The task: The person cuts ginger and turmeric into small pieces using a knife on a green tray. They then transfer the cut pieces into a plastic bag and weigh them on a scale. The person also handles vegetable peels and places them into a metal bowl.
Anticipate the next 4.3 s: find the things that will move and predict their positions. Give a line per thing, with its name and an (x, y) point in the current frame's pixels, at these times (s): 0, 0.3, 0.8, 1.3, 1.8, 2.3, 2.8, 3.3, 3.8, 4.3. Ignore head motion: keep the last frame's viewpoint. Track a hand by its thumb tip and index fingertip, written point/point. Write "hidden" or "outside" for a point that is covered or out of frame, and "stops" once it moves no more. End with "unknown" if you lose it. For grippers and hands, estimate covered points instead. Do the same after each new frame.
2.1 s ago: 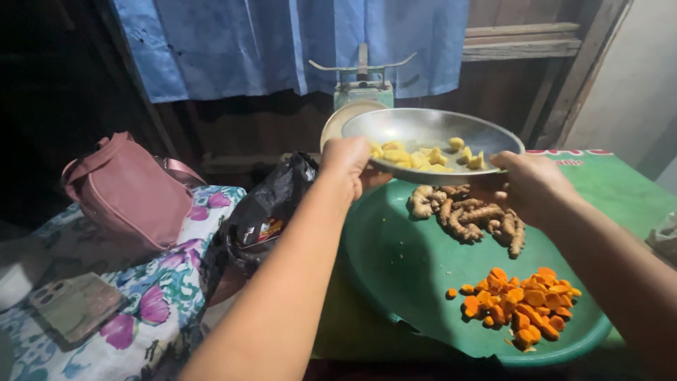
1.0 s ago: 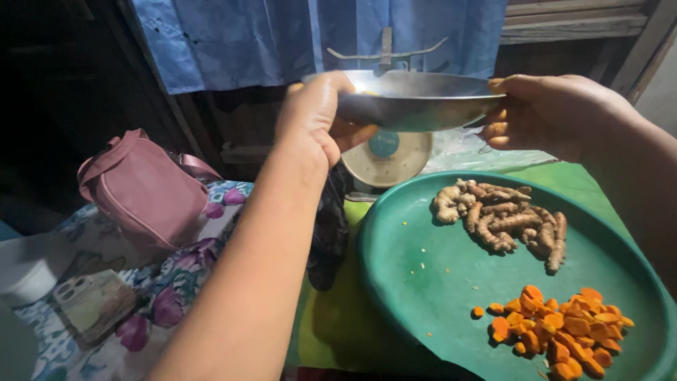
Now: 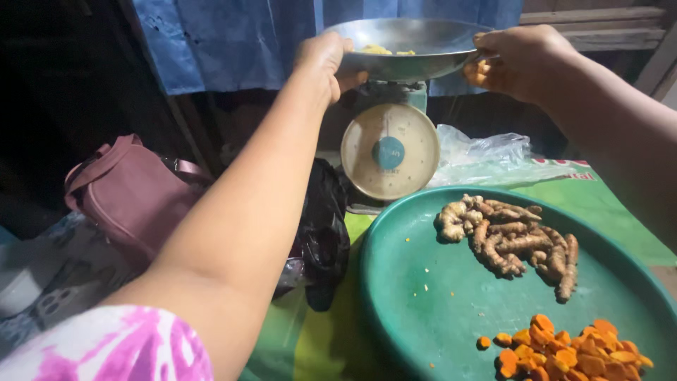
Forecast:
metal bowl: (407, 49) (407, 49) (399, 47) (391, 44) stops
left hand: (349, 41)/(353, 43) (354, 36)/(356, 37) (349, 45)/(348, 43) (364, 69)/(363, 81) (394, 170)/(380, 161) (417, 313)/(409, 289) (405, 333)/(397, 317) (393, 345)/(397, 330) stops
right hand: (481, 36)/(479, 47) (476, 30)/(474, 45) (463, 40)/(461, 44) (442, 87)/(437, 99) (460, 183)/(450, 179) (421, 306)/(418, 288) (423, 319)/(426, 314) (433, 333)/(431, 329) (437, 339)/(430, 323) (435, 341)/(428, 324)

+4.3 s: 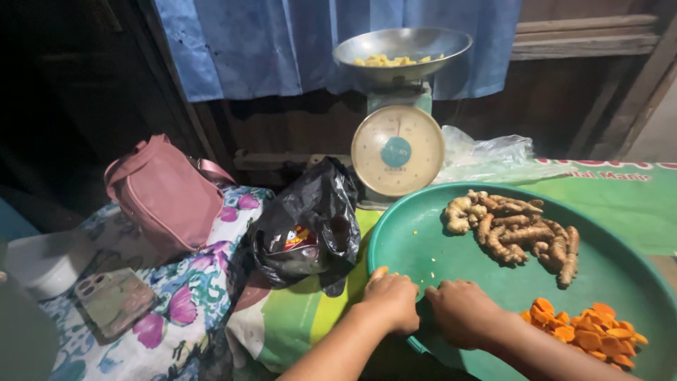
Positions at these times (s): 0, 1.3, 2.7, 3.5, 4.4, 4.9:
left hand: (404, 318)/(408, 305) (377, 127)/(376, 126) (377, 151)/(360, 143) (371, 124)/(365, 127) (365, 54)/(363, 65) (361, 55)/(359, 69)
right hand: (443, 317)/(437, 303) (420, 140)/(420, 142) (430, 160)/(442, 144) (437, 132)/(434, 134) (453, 52)/(444, 68) (458, 51)/(448, 77)

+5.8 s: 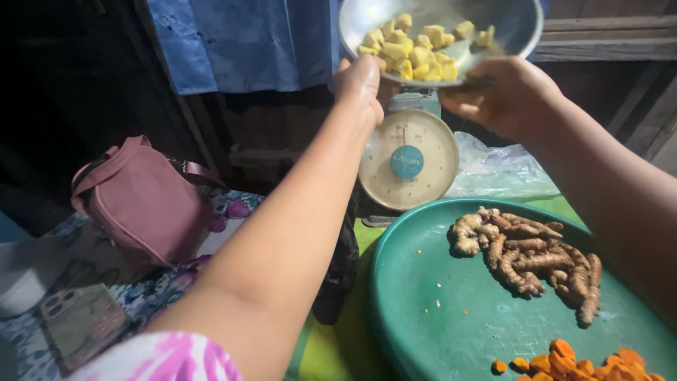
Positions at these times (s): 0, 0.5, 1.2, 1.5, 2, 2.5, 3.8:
metal bowl: (440, 29) (530, 119) (524, 243) (527, 259) (506, 259) (478, 267) (563, 231)
chopped yellow ginger pieces: (417, 51) (481, 152) (481, 271) (486, 284) (470, 309) (455, 323) (463, 356)
left hand: (381, 66)/(371, 54) (430, 167)/(427, 143) (422, 239)/(443, 247) (428, 253)/(443, 263) (426, 261)/(445, 268) (421, 262)/(438, 261) (459, 288)/(438, 267)
right hand: (475, 71)/(464, 62) (560, 198)/(539, 196) (545, 339)/(537, 328) (546, 363)/(548, 326) (553, 353)/(552, 329) (552, 368)/(575, 313) (586, 295)/(584, 286)

